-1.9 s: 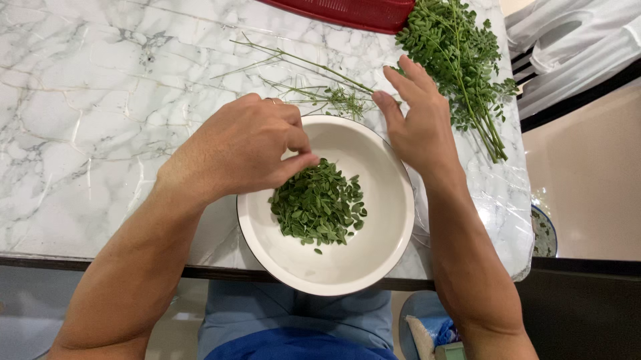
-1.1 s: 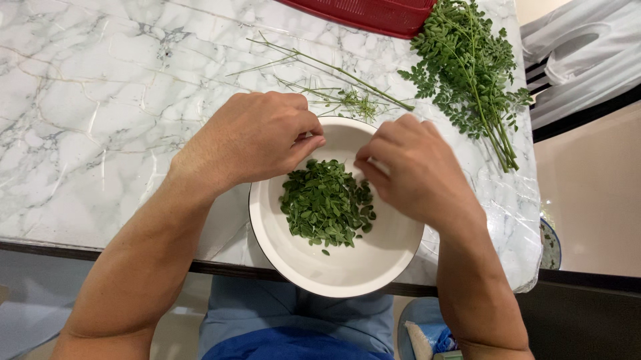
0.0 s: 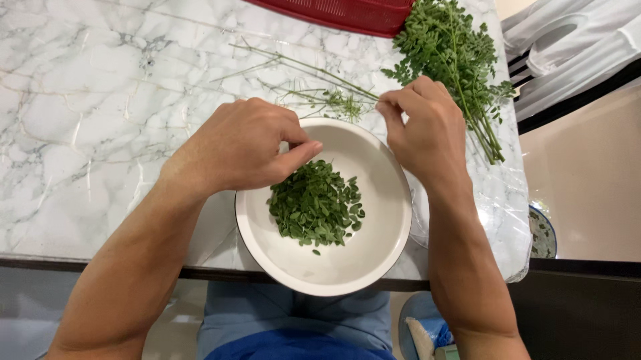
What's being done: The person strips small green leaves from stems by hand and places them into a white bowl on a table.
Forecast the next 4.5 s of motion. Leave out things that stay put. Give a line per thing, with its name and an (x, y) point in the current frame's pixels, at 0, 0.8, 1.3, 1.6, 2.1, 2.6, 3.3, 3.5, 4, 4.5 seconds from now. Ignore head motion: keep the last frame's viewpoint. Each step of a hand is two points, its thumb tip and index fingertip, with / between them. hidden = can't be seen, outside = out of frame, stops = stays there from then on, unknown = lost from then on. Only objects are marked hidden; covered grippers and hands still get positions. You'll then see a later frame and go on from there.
left hand: (311, 150)/(297, 154) (303, 174)/(296, 172) (299, 168)/(303, 170) (302, 169)/(306, 168) (287, 168)/(292, 170) (293, 173)/(296, 173) (298, 133)/(298, 130) (307, 139)/(304, 136) (299, 185)/(295, 169) (302, 169)/(296, 172)
right hand: (382, 103)/(385, 101) (338, 174)/(338, 166) (341, 177)/(336, 141) (321, 173)/(317, 162) (332, 175)/(328, 166) (330, 162)/(324, 157) (335, 189)/(301, 178) (314, 197)/(310, 186) (331, 182)/(333, 169) (311, 183)/(306, 155)

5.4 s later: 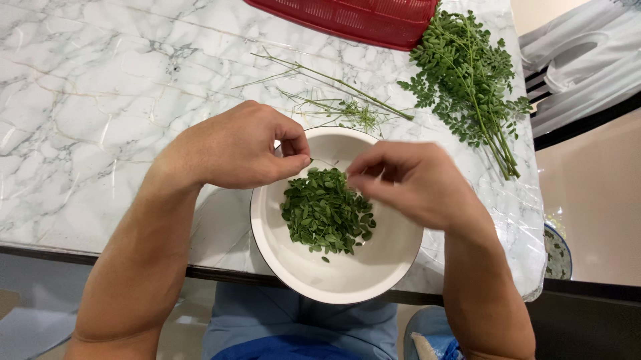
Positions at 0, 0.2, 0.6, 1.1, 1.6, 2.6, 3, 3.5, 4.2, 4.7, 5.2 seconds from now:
small green leaf sprig: hidden hidden hidden hidden (315, 181) (325, 170) (320, 162) (320, 165) hidden hidden hidden
left hand: (302, 161)/(303, 163) (304, 165)/(305, 167) (308, 187)/(313, 178) (307, 156)/(307, 157) (302, 188)/(303, 169) (310, 172)/(312, 170) (303, 164)/(304, 163) (304, 168)/(305, 166) (318, 189)/(314, 173) (317, 177)/(321, 161) (312, 176)/(319, 174)
right hand: (355, 185)/(350, 176) (329, 181)/(332, 164) (388, 106)/(387, 107) (324, 187)/(322, 175) (326, 193)/(330, 182) (332, 174)/(329, 168) (359, 158)/(358, 156) (329, 177)/(331, 159) (385, 109)/(390, 91) (352, 193)/(362, 187) (346, 185)/(350, 178)

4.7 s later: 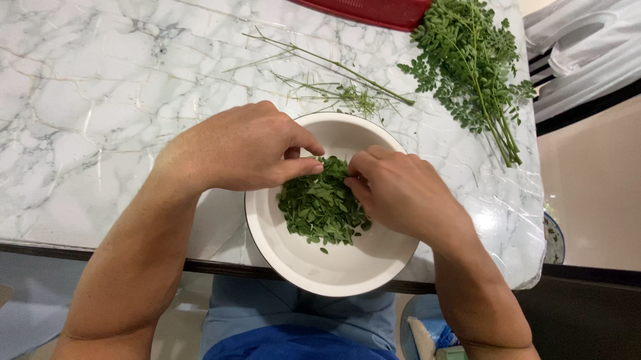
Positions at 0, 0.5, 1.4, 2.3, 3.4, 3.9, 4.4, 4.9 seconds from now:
small green leaf sprig: hidden hidden hidden hidden (350, 173) (355, 160) (359, 165) (348, 171)
left hand: (313, 168)/(318, 152) (308, 167)/(316, 166) (316, 155)/(310, 156) (312, 159)/(316, 159) (337, 180)/(350, 146) (349, 166)/(353, 156) (326, 179)/(332, 160) (337, 176)/(333, 175)
right hand: (350, 184)/(361, 178) (344, 177)/(348, 169) (348, 156)/(341, 152) (367, 119)/(363, 119) (362, 182)/(368, 174) (358, 172)/(371, 164) (366, 172)/(375, 168) (354, 182)/(363, 174)

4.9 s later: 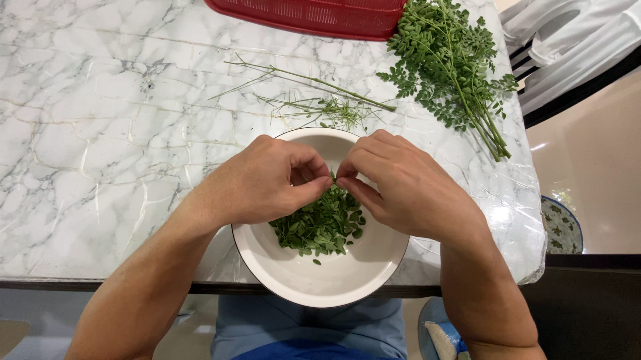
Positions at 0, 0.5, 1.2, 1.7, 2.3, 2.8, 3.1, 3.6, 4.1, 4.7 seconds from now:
small green leaf sprig: hidden hidden hidden (336, 181) (336, 156) (329, 154) (312, 144) (316, 155) hidden hidden
left hand: (323, 184)/(320, 184) (307, 140)/(309, 146) (305, 117)/(307, 112) (319, 181)/(319, 177) (322, 158)/(320, 157) (315, 155)/(314, 155) (301, 144)/(299, 148) (304, 153)/(302, 154) (302, 173)/(303, 170) (296, 152)/(302, 148)
right hand: (340, 189)/(349, 181) (343, 179)/(337, 173) (352, 185)/(358, 181) (349, 187)/(350, 179) (334, 172)/(329, 146) (338, 158)/(335, 150) (340, 161)/(339, 155) (329, 159)/(324, 152) (376, 81)/(376, 80) (327, 189)/(332, 182)

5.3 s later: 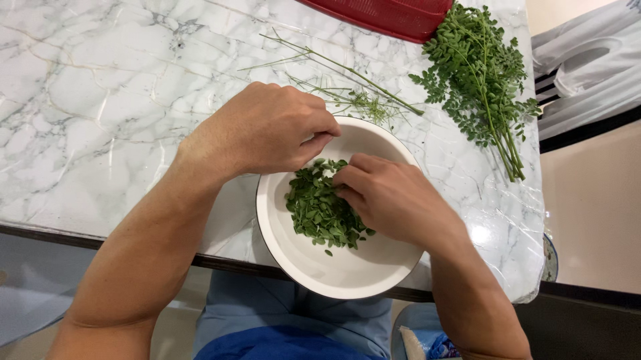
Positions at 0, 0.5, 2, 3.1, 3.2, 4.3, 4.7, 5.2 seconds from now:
left hand: (323, 134)/(326, 135) (321, 134)/(327, 134) (319, 140)/(324, 138) (361, 156)/(363, 150) (360, 154)/(363, 148) (353, 155)/(351, 156) (304, 79)/(302, 85) (322, 90)/(316, 73)
right hand: (345, 194)/(338, 182) (332, 203)/(304, 184) (367, 185)/(353, 170) (374, 164)/(374, 152) (377, 163)/(377, 152) (383, 163)/(386, 155) (348, 191)/(331, 173) (348, 194)/(343, 181)

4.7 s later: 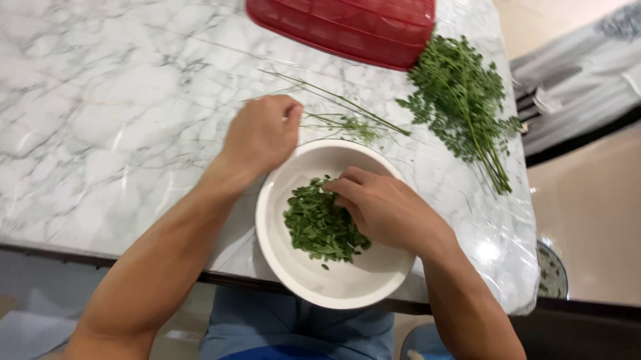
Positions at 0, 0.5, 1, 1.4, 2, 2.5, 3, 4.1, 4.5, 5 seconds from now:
small green leaf sprig: hidden hidden hidden hidden (348, 189) (358, 169) (360, 173) (383, 169) (369, 178) (358, 171)
left hand: (299, 107)/(298, 113) (315, 116)/(310, 101) (318, 117)/(313, 104) (328, 134)/(328, 122) (343, 199)/(337, 187) (345, 173)/(344, 170) (353, 185)/(369, 156) (345, 180)/(349, 170) (358, 184)/(359, 170) (349, 172)/(346, 174)
right hand: (343, 206)/(326, 190) (342, 209)/(337, 197) (348, 183)/(337, 172) (342, 196)/(341, 189) (362, 193)/(367, 186) (371, 176)/(370, 166) (372, 176)/(371, 170) (392, 171)/(390, 166) (377, 181)/(377, 177) (365, 179)/(367, 173)

